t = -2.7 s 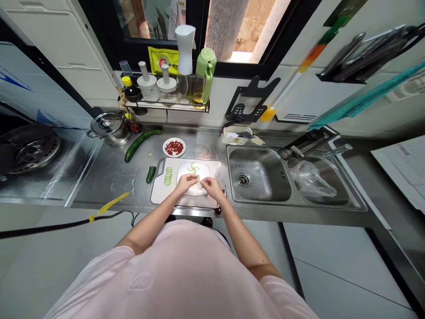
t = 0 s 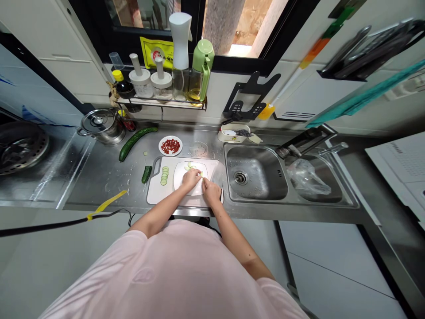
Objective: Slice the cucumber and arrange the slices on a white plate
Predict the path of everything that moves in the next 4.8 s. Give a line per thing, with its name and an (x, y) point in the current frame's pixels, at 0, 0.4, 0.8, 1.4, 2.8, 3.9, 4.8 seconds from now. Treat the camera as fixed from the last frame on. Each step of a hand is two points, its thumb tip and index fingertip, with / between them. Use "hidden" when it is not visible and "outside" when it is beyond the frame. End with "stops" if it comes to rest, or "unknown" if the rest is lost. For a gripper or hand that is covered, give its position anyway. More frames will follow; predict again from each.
left hand: (200, 176)/(201, 174) (200, 176)/(201, 174) (200, 176)/(200, 174) (199, 178)/(199, 175) (161, 185)/(160, 182) (162, 184)/(160, 183) (165, 181)/(162, 182)

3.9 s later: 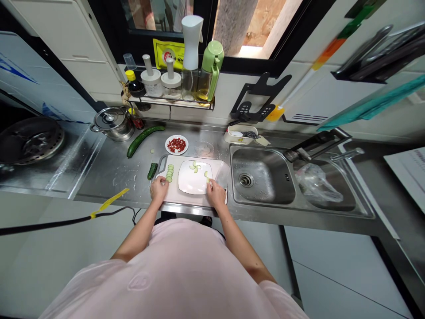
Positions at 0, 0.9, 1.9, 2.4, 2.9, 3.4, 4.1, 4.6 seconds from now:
thin cucumber slice: (169, 179) (169, 177) (191, 172) (190, 172) (188, 173) (190, 173) (202, 174) (205, 174)
left hand: (167, 181)/(165, 180) (170, 178)/(167, 179) (187, 176)/(187, 177) (186, 173)/(189, 174) (190, 178)/(186, 171) (192, 175)/(189, 171) (201, 175)/(198, 172) (202, 178)/(200, 176)
right hand: (209, 185)/(210, 180) (207, 186)/(208, 181) (194, 171)/(194, 172) (194, 175)/(193, 177) (193, 178)/(193, 180) (195, 177)/(195, 179) (206, 174)/(207, 175) (208, 176)/(209, 177)

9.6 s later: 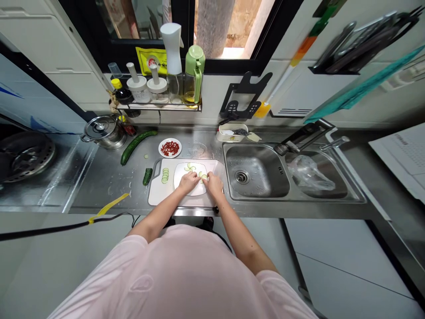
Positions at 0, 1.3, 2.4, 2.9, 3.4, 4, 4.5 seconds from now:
thin cucumber slice: hidden (164, 180) (164, 180) (167, 179) (177, 174) (185, 172) (187, 175)
left hand: (199, 179)/(200, 180) (163, 185)/(160, 182) (164, 183)/(161, 182) (166, 180)/(165, 178) (176, 175)/(174, 172) (186, 176)/(183, 171) (181, 172)/(189, 181)
right hand: (204, 179)/(208, 176) (207, 189)/(206, 186) (208, 191)/(207, 189) (207, 190)/(207, 188) (193, 181)/(193, 180) (188, 174)/(187, 175) (192, 172)/(191, 173)

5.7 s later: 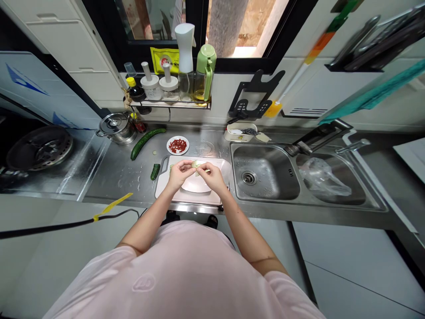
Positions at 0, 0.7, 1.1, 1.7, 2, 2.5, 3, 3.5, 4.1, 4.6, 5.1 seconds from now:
thin cucumber slice: (195, 166) (197, 167) (196, 177) (196, 184) stops
left hand: (196, 169)/(193, 164) (197, 171)/(196, 165) (196, 178)/(195, 174) (194, 184)/(197, 180) (194, 184)/(195, 182) (194, 184)/(195, 182) (194, 184)/(195, 182) (194, 184)/(195, 182) (170, 175)/(169, 173) stops
right hand: (198, 168)/(198, 171) (200, 171)/(199, 173) (199, 180)/(198, 182) (199, 185)/(199, 186) (198, 188)/(197, 186) (196, 188)/(196, 188) (196, 188)/(196, 188) (196, 189)/(196, 188) (199, 187)/(197, 184) (206, 187)/(203, 185) (206, 189)/(204, 187)

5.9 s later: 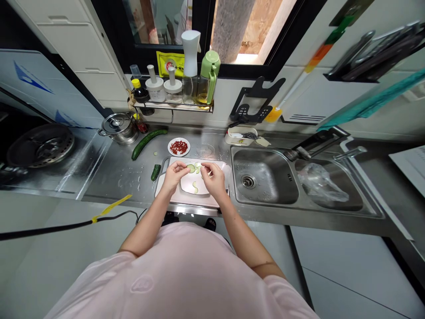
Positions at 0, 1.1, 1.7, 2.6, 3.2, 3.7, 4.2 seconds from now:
thin cucumber slice: (191, 167) (197, 167) (194, 167) (192, 168) (195, 180) (196, 185) (195, 186)
left hand: (190, 169)/(185, 167) (192, 165)/(206, 178) (191, 169)/(191, 168) (195, 171)/(187, 166) (193, 181)/(192, 179) (193, 187)/(193, 184) (193, 187)/(194, 186)
right hand: (203, 168)/(201, 166) (200, 163)/(199, 166) (199, 164)/(198, 168) (199, 167)/(198, 170) (198, 179)/(199, 182) (199, 185)/(199, 186) (200, 185)/(199, 187)

